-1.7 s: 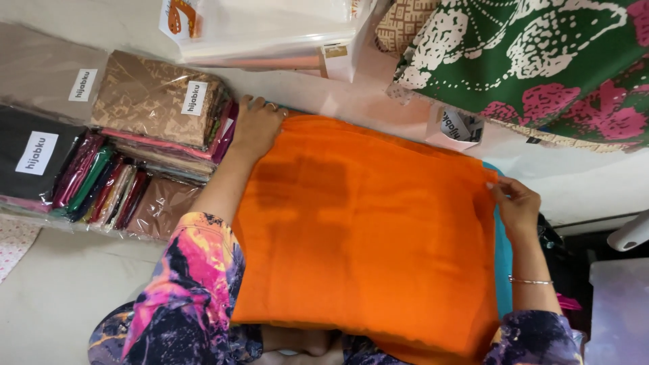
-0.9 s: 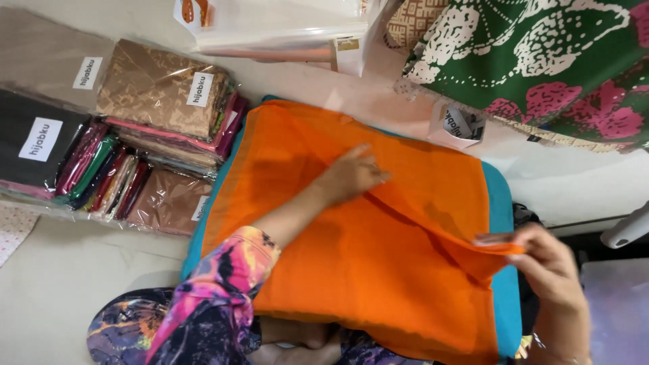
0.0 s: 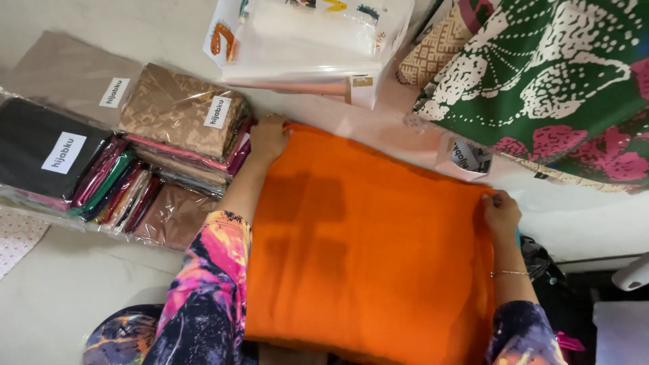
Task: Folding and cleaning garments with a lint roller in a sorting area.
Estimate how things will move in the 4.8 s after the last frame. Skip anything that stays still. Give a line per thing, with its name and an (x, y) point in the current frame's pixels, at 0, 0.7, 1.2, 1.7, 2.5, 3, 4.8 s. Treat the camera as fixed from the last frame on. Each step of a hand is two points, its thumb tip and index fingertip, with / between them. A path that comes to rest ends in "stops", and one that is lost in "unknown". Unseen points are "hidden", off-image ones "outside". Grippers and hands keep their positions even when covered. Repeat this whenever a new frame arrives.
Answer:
orange scarf: (370, 248) (371, 250) (363, 279) (361, 299) (361, 303) (361, 300) (413, 310)
left hand: (291, 130)/(287, 121) (290, 141)/(292, 131) (262, 163)/(280, 155) (201, 263)/(228, 247) (196, 292)/(224, 250) (248, 236)/(227, 203) (241, 161)/(225, 150)
right hand: (483, 196)/(489, 198) (502, 221)/(503, 217) (539, 280)/(540, 271) (537, 329)/(534, 321) (519, 341)/(508, 321) (489, 272)/(488, 255) outside

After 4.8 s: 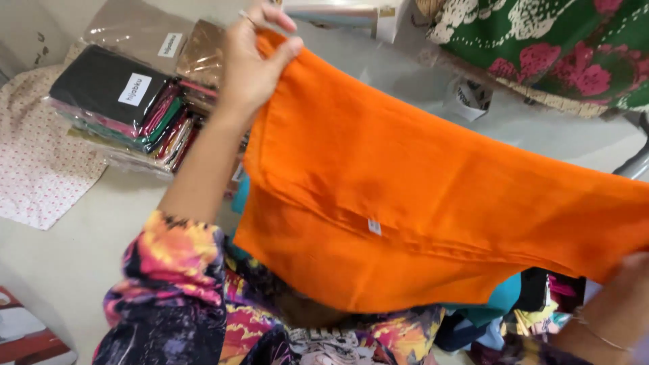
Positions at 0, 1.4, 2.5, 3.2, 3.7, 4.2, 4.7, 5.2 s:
orange scarf: (411, 198) (374, 195) (374, 188) stops
white lint roller with grey handle: (637, 160) (637, 160) (637, 160) (637, 160) (637, 160) (572, 156) (521, 152) (275, 188)
left hand: (296, 50)/(289, 33) (283, 141)/(277, 122) (263, 203)/(250, 173) (321, 238)/(323, 233) (302, 238)/(304, 230) (360, 248)/(363, 245) (259, 207)/(236, 200) (245, 206)/(236, 201)
right hand: outside/(644, 187) (488, 221)/(499, 216) (482, 265)/(499, 262) (429, 309)/(437, 282) (487, 303)/(486, 289) unknown

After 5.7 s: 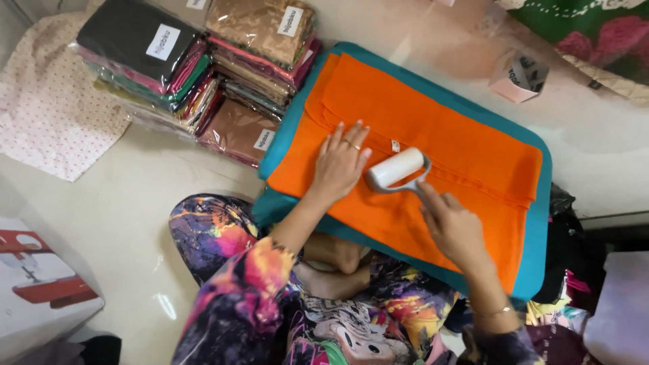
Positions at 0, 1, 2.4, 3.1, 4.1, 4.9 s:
white lint roller with grey handle: (402, 174) (384, 85) (534, 172) (431, 146) (497, 194) (540, 155)
left hand: (365, 153)/(364, 131) (354, 109)/(349, 92) (363, 113)/(352, 90) (358, 110)/(354, 91) (422, 184)/(423, 154) (423, 187)/(426, 161)
right hand: (425, 214)/(422, 187) (386, 119)/(388, 97) (519, 197)/(530, 190) (449, 189)/(446, 180) (486, 235)/(501, 208) (519, 181)/(531, 166)

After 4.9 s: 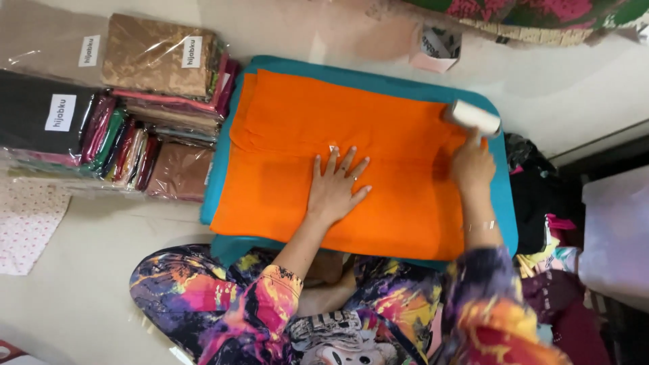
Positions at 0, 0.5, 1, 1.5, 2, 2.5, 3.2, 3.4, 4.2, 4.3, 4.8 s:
white lint roller with grey handle: (475, 123) (466, 222) (340, 207) (415, 252) (435, 205) (469, 139) (476, 125) (451, 117) (296, 203) (301, 218) (305, 244)
left hand: (368, 189)/(365, 161) (368, 188)/(365, 161) (292, 179)/(282, 152) (282, 186)/(266, 158) (287, 187)/(273, 159) (288, 188)/(274, 161) (289, 190)/(275, 162) (288, 191)/(274, 163) (251, 191)/(237, 157) (247, 192)/(235, 158) (273, 188)/(266, 159)
right hand: (465, 151)/(473, 133) (461, 263)/(469, 234) (380, 244)/(370, 215) (450, 298)/(440, 260) (449, 246)/(446, 217) (475, 171)/(479, 152) (474, 150)/(479, 140) (462, 136)/(458, 129) (320, 242)/(309, 208) (326, 255)/(317, 216) (331, 287)/(325, 244)

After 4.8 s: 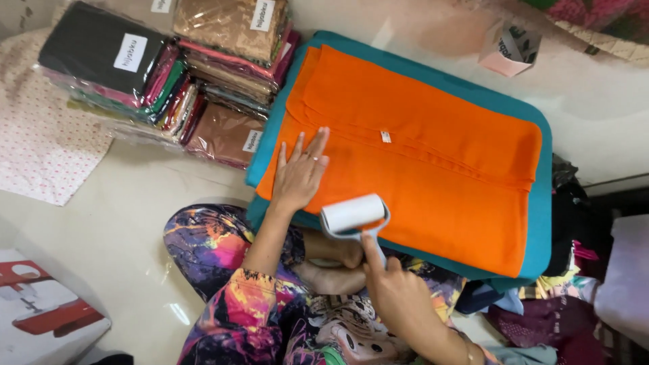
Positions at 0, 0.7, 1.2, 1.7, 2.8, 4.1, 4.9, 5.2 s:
orange scarf: (404, 160) (409, 153) (411, 152) (412, 157) (416, 157) (417, 138) (422, 123) (423, 124)
white lint roller with grey handle: (356, 220) (482, 194) (550, 222) outside outside stops
left hand: (327, 160)/(323, 130) (343, 174)/(337, 142) (342, 176)/(336, 140) (343, 178)/(337, 142) (327, 96)/(330, 101) (286, 137)/(291, 134) (337, 51)/(339, 47) (336, 54)/(339, 51)
right hand: (370, 268)/(372, 224) (471, 238)/(477, 213) (532, 264)/(547, 240) outside (522, 178)/(524, 158) (551, 236)/(558, 225) (546, 127)/(545, 132) (553, 125)/(552, 125)

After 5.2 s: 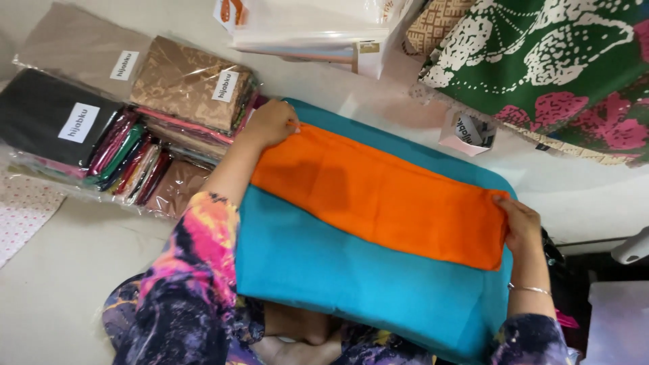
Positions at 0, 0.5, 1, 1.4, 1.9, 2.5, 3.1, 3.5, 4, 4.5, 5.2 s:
orange scarf: (379, 197) (401, 232) (374, 256) (367, 253) (364, 245) (367, 257) (367, 252) (364, 256) (364, 243) stops
white lint roller with grey handle: (632, 249) (632, 249) (632, 249) (632, 249) (632, 249) (491, 251) (348, 253) (301, 259) (309, 287) (380, 290) (489, 263)
left hand: (292, 131)/(294, 128) (219, 174)/(233, 162) (260, 185)/(263, 176) (288, 193)/(298, 178) (308, 218)/(306, 192) (255, 210)/(248, 188) (240, 243)/(234, 237) (283, 208)/(284, 191) (294, 214)/(285, 186) (302, 222)/(286, 186) (301, 220)/(285, 184)
right hand: (500, 200)/(499, 198) (602, 278)/(599, 261) (522, 244)/(524, 242) (483, 234)/(497, 226) (431, 247)/(445, 227) (618, 203)/(603, 202) (384, 293)/(392, 258) (325, 295)/(321, 259) (329, 315)/(335, 277) (385, 316)/(394, 285) (478, 288)/(494, 272)

